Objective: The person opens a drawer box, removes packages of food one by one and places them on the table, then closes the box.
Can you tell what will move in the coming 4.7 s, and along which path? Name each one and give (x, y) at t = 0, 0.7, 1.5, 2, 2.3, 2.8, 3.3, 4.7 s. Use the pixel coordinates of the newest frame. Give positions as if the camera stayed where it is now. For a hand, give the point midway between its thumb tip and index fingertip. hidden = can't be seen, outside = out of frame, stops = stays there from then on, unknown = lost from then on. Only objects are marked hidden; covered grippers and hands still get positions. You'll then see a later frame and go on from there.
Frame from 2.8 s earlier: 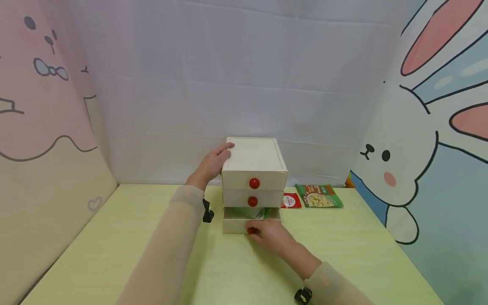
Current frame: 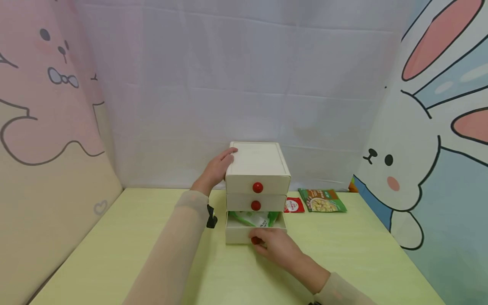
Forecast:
white drawer with red knob: (256, 230) (257, 235) (257, 241) (257, 244) stops
right hand: (250, 243) (253, 254) (254, 265) (254, 271) (254, 274) (254, 278) (254, 279) (264, 231)

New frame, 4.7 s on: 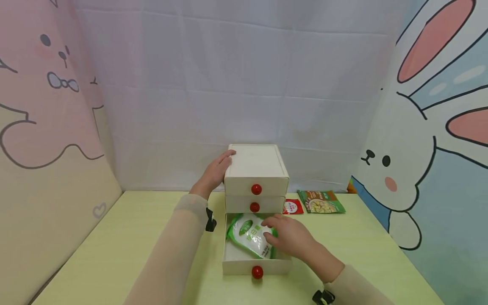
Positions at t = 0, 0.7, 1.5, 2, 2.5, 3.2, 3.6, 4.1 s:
right hand: (263, 232) (267, 230) (268, 237) (269, 237) (267, 236) (267, 224) (269, 223) (275, 226)

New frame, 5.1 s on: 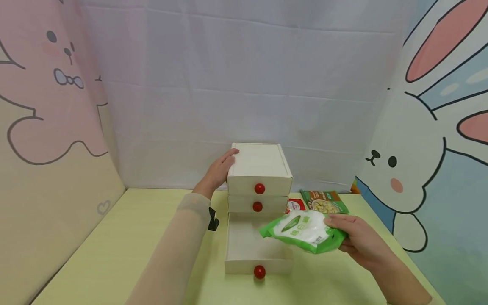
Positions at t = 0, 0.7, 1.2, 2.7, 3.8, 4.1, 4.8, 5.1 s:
green and white sugar bag: (305, 231) (346, 220) (354, 229) (343, 238) stops
right hand: (321, 221) (363, 217) (366, 228) (364, 243) (302, 243) (281, 262) (256, 282) (256, 279)

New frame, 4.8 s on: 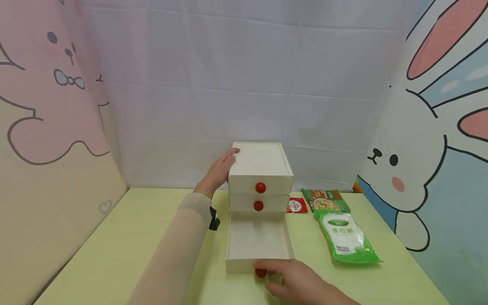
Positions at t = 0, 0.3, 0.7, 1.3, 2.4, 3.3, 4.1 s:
white drawer with red knob: (260, 247) (260, 247) (259, 244) (259, 238) (257, 231) (258, 226) (257, 222)
right hand: (257, 280) (256, 277) (255, 269) (255, 258) (253, 244) (254, 236) (254, 227)

